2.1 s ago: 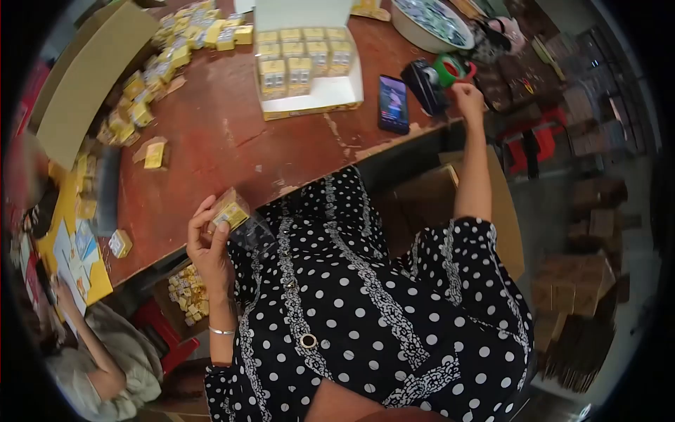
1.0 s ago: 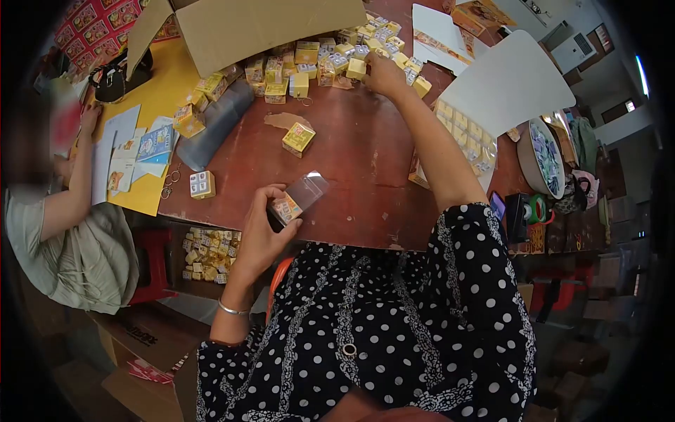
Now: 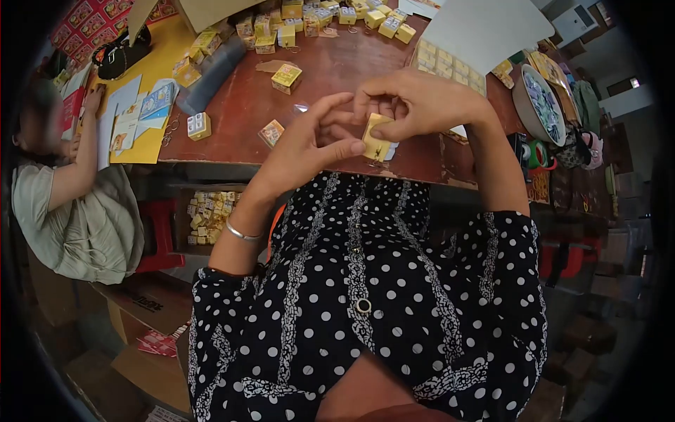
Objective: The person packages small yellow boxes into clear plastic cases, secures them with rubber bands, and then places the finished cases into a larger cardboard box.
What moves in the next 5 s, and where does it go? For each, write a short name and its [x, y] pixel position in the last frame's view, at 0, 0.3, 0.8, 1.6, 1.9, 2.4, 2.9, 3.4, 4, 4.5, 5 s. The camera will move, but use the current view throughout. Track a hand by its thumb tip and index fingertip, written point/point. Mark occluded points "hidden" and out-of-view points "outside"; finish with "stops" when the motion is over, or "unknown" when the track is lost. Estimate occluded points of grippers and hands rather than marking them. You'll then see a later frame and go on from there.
clear plastic case with yellow insert: [282, 127] [282, 127] [282, 127] [326, 141] [349, 155] [361, 169] [367, 174] [366, 164] [360, 155] [366, 192] [358, 222]
yellow keychain cube: [379, 138] [374, 138] [372, 144] [363, 106] [385, 109] [378, 118] [385, 118] [374, 125] [361, 145] [366, 184] [358, 214]
left hand: [355, 138]/[348, 98] [374, 155]/[373, 116] [372, 155]/[366, 134] [325, 158]/[318, 126] [344, 167]/[341, 139] [355, 182]/[357, 149] [363, 188]/[363, 155] [367, 180]/[357, 145] [363, 174]/[343, 129] [365, 211]/[350, 159] [347, 210]/[347, 194]
right hand: [377, 132]/[367, 117] [393, 116]/[382, 92] [384, 162]/[384, 126] [372, 112]/[381, 85] [397, 115]/[405, 86] [384, 129]/[392, 98] [389, 126]/[395, 94] [376, 134]/[387, 108] [378, 149]/[377, 116] [379, 193]/[380, 160] [369, 219]/[370, 198]

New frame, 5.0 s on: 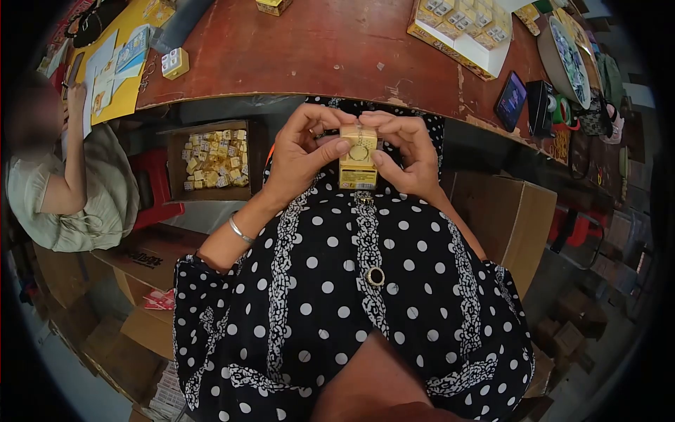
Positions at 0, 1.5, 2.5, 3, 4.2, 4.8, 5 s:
clear plastic case with yellow insert: [359, 157] [380, 159] [393, 136] [395, 139] [374, 77] [392, 100] [382, 96]
yellow keychain cube: [359, 147] [381, 147] [394, 126] [396, 128] [377, 74] [393, 90] [372, 86]
left hand: [345, 142]/[344, 122] [370, 156]/[377, 125] [382, 133]/[383, 108] [384, 133]/[384, 108] [375, 108]/[381, 90] [388, 116]/[381, 81] [380, 108]/[364, 58]
right hand: [372, 153]/[374, 128] [396, 151]/[396, 126] [553, 123]/[550, 126] [552, 137]/[548, 136] [400, 92]/[400, 80] [394, 110]/[398, 61] [402, 121]/[404, 57]

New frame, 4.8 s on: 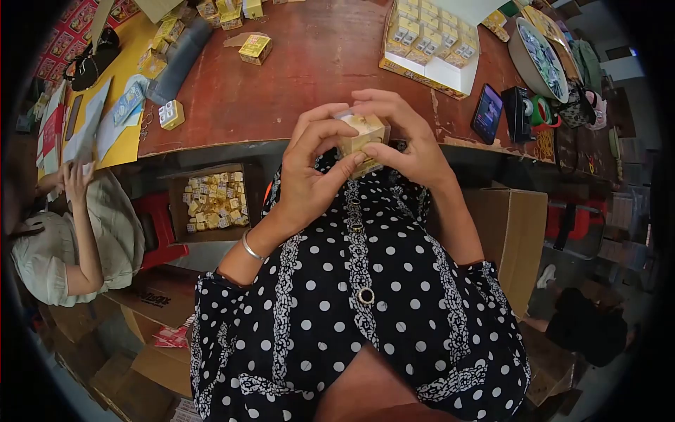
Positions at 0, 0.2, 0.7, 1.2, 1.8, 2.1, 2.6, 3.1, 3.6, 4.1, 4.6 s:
clear plastic case with yellow insert: [363, 140] [354, 138] [354, 155] [357, 153] [358, 156] [359, 147] [360, 124] [354, 127] [358, 137] [364, 127] [400, 137]
yellow keychain cube: [363, 132] [345, 130] [355, 168] [359, 169] [359, 172] [363, 164] [347, 135] [341, 139] [357, 155] [375, 137] [392, 119]
left hand: [361, 155]/[351, 125] [352, 150]/[334, 106] [351, 178]/[350, 134] [356, 172]/[352, 130] [356, 177]/[352, 132] [356, 169]/[351, 122] [362, 153]/[346, 109] [356, 153]/[338, 111] [363, 159]/[347, 119] [353, 150]/[362, 116] [373, 157]/[405, 164]
right hand: [366, 149]/[364, 105] [374, 158]/[372, 97] [521, 89]/[519, 88] [533, 127]/[529, 131] [534, 141]/[531, 141] [532, 141]/[531, 144] [446, 130]/[442, 122] [375, 139]/[377, 125] [371, 145]/[367, 118] [413, 93]/[389, 93] [409, 126]/[386, 98]

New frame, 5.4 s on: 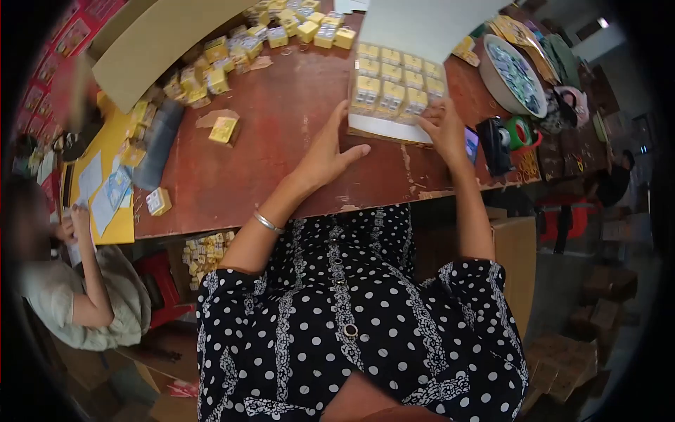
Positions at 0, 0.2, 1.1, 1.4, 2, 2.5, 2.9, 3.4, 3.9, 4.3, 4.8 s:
clear plastic case with yellow insert: [432, 112] [413, 109] stops
yellow keychain cube: [435, 105] [416, 99] hidden hidden hidden hidden hidden hidden hidden hidden hidden
yellow cube with four white keys: [158, 202] [158, 202] [158, 202] [158, 202] [158, 202] [158, 202] [159, 210] [153, 211] [184, 276] hidden hidden
stack of flat clear plastic cases: [158, 146] [158, 146] [158, 146] [158, 146] [153, 154] [162, 154] [165, 157] [159, 159] [165, 164] [170, 173] [214, 243]
yellow rubber band: hidden hidden hidden hidden hidden [152, 142] [152, 151] [150, 153] [155, 159] [159, 165] [201, 241]
bunch of small yellow printed boxes: [133, 148] [133, 148] [133, 148] [133, 148] [129, 134] [140, 126] stops
left hand: [364, 149]/[347, 102] [289, 132]/[269, 96] [227, 140]/[206, 116] [155, 169]/[134, 157] [132, 139]/[115, 128] [130, 134]/[125, 130] [151, 200]/[111, 187] [157, 214]/[120, 206] [184, 274]/[173, 274] [169, 244]/[187, 240] [202, 253]/[207, 240]
right hand: [422, 118]/[433, 106] [452, 118]/[460, 109] [401, 175]/[400, 176] [308, 148]/[307, 148] [166, 137]/[146, 127] [176, 138]/[147, 120] [184, 136]/[143, 125] [186, 149]/[146, 133] [193, 170]/[154, 140] [200, 190]/[163, 147] [257, 272]/[207, 226]

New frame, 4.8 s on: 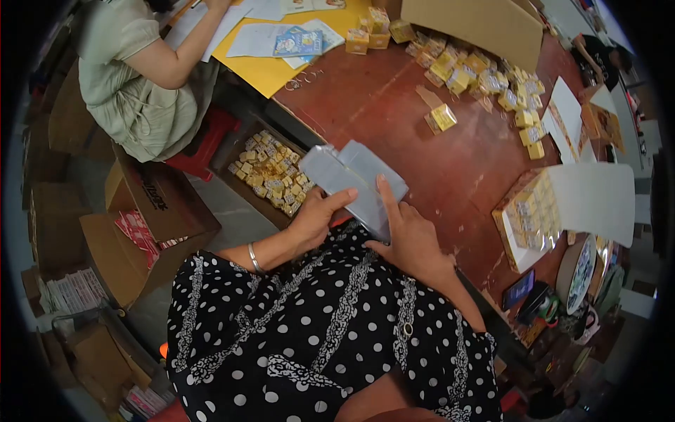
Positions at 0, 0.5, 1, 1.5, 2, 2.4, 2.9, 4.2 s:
stack of flat clear plastic cases: [355, 186] [435, 231] [443, 269] [438, 255] [440, 261] [433, 263] [452, 290] [446, 277]
yellow rubber band: [359, 177] [446, 232] [469, 260] [444, 255] [447, 258] [447, 287] [487, 254] [535, 330]
left hand: [353, 188]/[354, 178] [436, 254]/[429, 230] [437, 278]/[430, 258] [432, 258]/[426, 241] [436, 274]/[432, 252] [426, 251]/[426, 240] [446, 282]/[452, 252] [437, 260]/[436, 239]
right hand: [376, 245]/[390, 180] [447, 252]/[456, 253] [485, 269]/[489, 277] [476, 277]/[481, 279] [448, 272]/[456, 277] [453, 293]/[455, 298] [503, 253]/[500, 255] [542, 331]/[541, 330]

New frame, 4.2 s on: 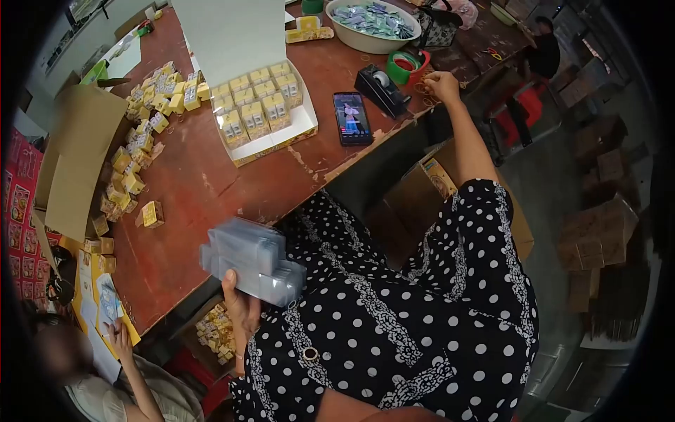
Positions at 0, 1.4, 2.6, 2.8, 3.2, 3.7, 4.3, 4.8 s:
stack of flat clear plastic cases: [253, 261] [191, 257] [182, 228] [184, 210] stops
large open cardboard box: [79, 158] [79, 158] [79, 158] [79, 158] [79, 158] [79, 158] [41, 218] [53, 185]
bunch of small yellow printed boxes: [100, 255] [100, 255] [100, 255] [100, 255] [100, 255] [100, 255] [98, 245] [120, 231]
left hand: [230, 271]/[236, 249] [176, 254]/[194, 228] [198, 260]/[221, 250] [217, 276]/[231, 271] [210, 252]/[204, 245] [159, 262]/[159, 258] [92, 240]/[98, 241] [85, 237]/[88, 240]
right hand: [426, 77]/[426, 77] [206, 273]/[182, 225] [163, 218]/[173, 215] [171, 217]/[180, 205] [181, 212]/[181, 202] [110, 182]/[120, 183] [47, 137]/[51, 152] [79, 153]/[80, 152]

